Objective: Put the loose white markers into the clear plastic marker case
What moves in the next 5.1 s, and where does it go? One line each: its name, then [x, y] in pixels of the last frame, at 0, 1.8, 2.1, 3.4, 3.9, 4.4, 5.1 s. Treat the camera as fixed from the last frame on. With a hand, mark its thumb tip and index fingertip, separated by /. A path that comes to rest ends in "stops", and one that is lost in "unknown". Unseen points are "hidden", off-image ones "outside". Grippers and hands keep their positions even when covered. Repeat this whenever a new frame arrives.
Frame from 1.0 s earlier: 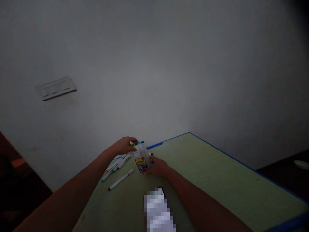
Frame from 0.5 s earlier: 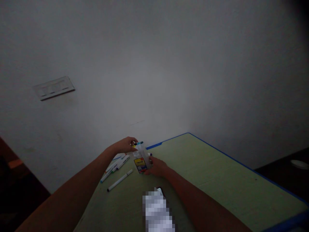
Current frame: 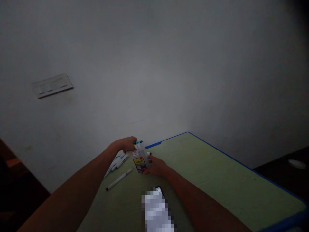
white marker with black end: [119, 180] [119, 180] [122, 177] [123, 172] [126, 173] [126, 169] [126, 170]
white marker with yellow end: [137, 150] [144, 153] stops
left hand: [135, 151]/[137, 148] [118, 176]/[119, 172] [126, 177]/[125, 171] [125, 166]/[127, 165] [129, 171]/[130, 172] [129, 175]/[129, 178] [130, 173]/[127, 176]

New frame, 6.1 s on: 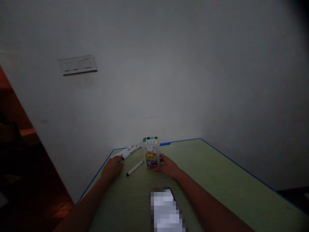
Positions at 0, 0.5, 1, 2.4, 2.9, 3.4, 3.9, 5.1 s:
white marker with purple end: [130, 153] [133, 154] [133, 162] [133, 158] [129, 160] [129, 159] [130, 159] [131, 157]

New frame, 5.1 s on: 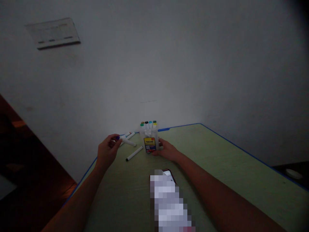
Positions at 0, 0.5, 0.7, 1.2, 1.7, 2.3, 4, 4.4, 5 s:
white marker with purple end: [127, 141] [127, 142] [127, 142] [127, 142] [128, 142] [126, 142] [145, 131] stops
left hand: [122, 140]/[119, 137] [121, 139]/[118, 138] [121, 139]/[118, 138] [121, 139]/[118, 138] [120, 139]/[118, 137] [119, 139]/[117, 136] [146, 127]/[144, 124] [146, 126]/[145, 124] [151, 125]/[154, 123]

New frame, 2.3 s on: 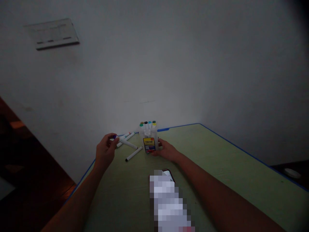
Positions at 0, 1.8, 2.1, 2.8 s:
white marker with purple end: [126, 142] [145, 131] stops
left hand: [118, 139]/[117, 136] [145, 127]/[143, 124] [145, 126]/[144, 123] [151, 125]/[154, 123]

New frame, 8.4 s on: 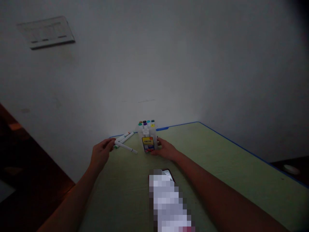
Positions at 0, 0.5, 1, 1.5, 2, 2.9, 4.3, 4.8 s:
left hand: [115, 141]/[116, 140] [117, 142]/[118, 143] [118, 142]/[117, 147] [119, 144]/[119, 145] [119, 143]/[118, 149] [120, 144]/[119, 145] stops

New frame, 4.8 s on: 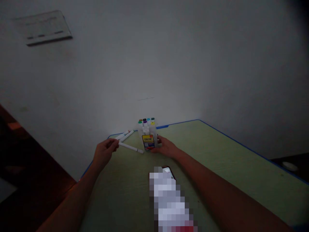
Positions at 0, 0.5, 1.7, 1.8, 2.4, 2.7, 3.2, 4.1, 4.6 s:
white marker with black end: [130, 147] [130, 147] [136, 150] [136, 150] [131, 145] [129, 145] [133, 149] [130, 146] [131, 148]
left hand: [120, 141]/[119, 144] [120, 142]/[119, 143] [125, 144]/[126, 146] [125, 144]/[125, 145] [124, 144]/[124, 145] [121, 142]/[122, 143] stops

